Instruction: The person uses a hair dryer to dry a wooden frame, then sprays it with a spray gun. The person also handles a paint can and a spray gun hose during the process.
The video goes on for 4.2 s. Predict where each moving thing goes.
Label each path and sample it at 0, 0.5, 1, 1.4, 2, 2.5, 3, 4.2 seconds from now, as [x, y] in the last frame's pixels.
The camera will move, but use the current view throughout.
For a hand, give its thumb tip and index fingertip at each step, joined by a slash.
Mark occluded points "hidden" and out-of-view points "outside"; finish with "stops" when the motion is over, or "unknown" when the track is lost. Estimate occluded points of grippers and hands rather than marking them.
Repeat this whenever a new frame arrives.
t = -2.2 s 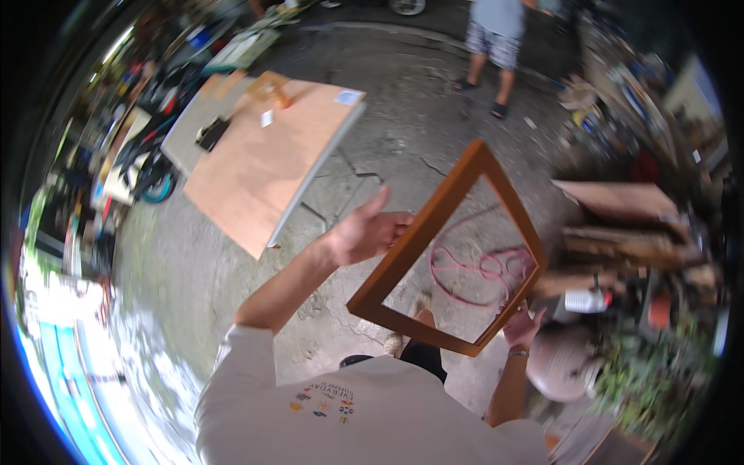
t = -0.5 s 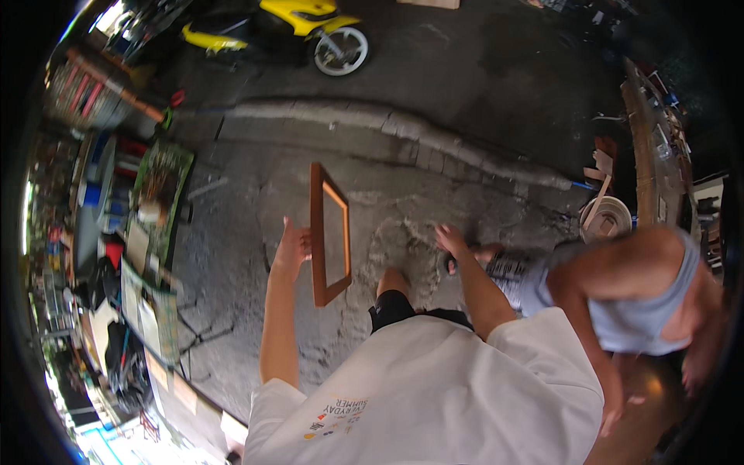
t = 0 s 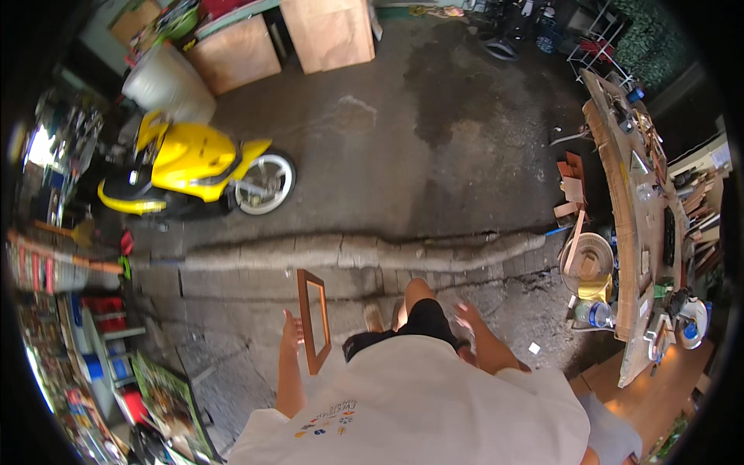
brown wooden picture frame: [314, 321] [328, 164] [372, 42] outside outside outside outside outside
left hand: [284, 308]/[305, 322] [306, 145]/[318, 168] [358, 30]/[365, 45] outside outside outside outside outside
right hand: [451, 312]/[451, 310] [466, 164]/[473, 163] [462, 47]/[461, 51] [468, 18]/[470, 21] outside outside outside outside

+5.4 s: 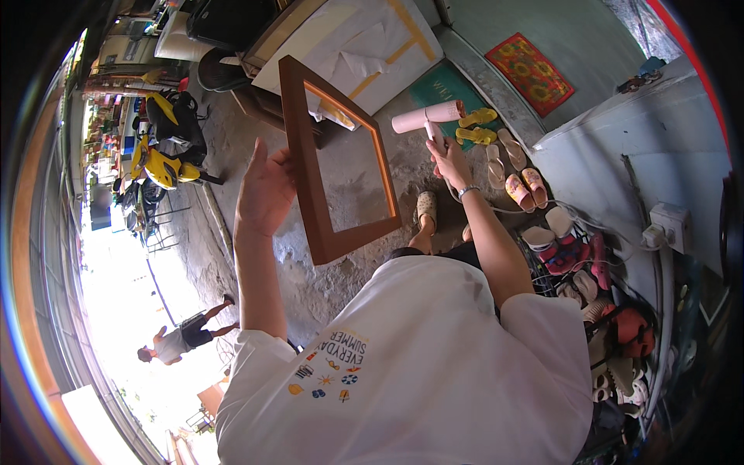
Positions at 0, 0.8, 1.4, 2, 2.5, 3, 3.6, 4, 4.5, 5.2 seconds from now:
brown wooden picture frame: [339, 160] [326, 154] [334, 159] [336, 168] [327, 173] [318, 170] [322, 157] [331, 151] [326, 164] [319, 178]
pink hair dryer: [428, 117] [436, 183] [404, 148] [435, 85] [430, 124] [421, 166] [409, 198] [372, 219] [397, 23] [436, 82]
left hand: [255, 141]/[299, 147] [260, 139]/[293, 145] [266, 147]/[304, 154] [268, 156]/[314, 164] [254, 162]/[299, 167] [245, 161]/[284, 163] [257, 148]/[296, 152] [277, 142]/[316, 149] [269, 150]/[311, 159] [235, 171]/[285, 183]
right hand: [427, 142]/[435, 147] [445, 216]/[450, 216] [412, 202]/[421, 180] [431, 129]/[436, 131] [428, 147]/[433, 153] [425, 189]/[434, 192] [424, 239]/[429, 221] [398, 252]/[401, 215] [408, 79]/[423, 71] [455, 97]/[463, 109]

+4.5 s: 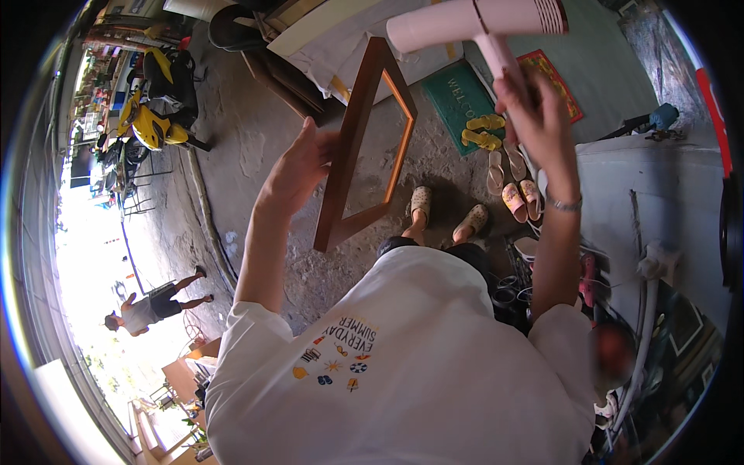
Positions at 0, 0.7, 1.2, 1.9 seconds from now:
brown wooden picture frame: [366, 145] [363, 161] [363, 156] [355, 118]
pink hair dryer: [479, 21] [478, 84] [473, 135] [457, 180]
left hand: [305, 118]/[347, 137] [268, 135]/[322, 159] [236, 131]/[303, 151] [249, 77]/[304, 87]
right hand: [496, 83]/[500, 77] [497, 104]/[499, 117] [483, 143]/[475, 152] [470, 193]/[460, 206]

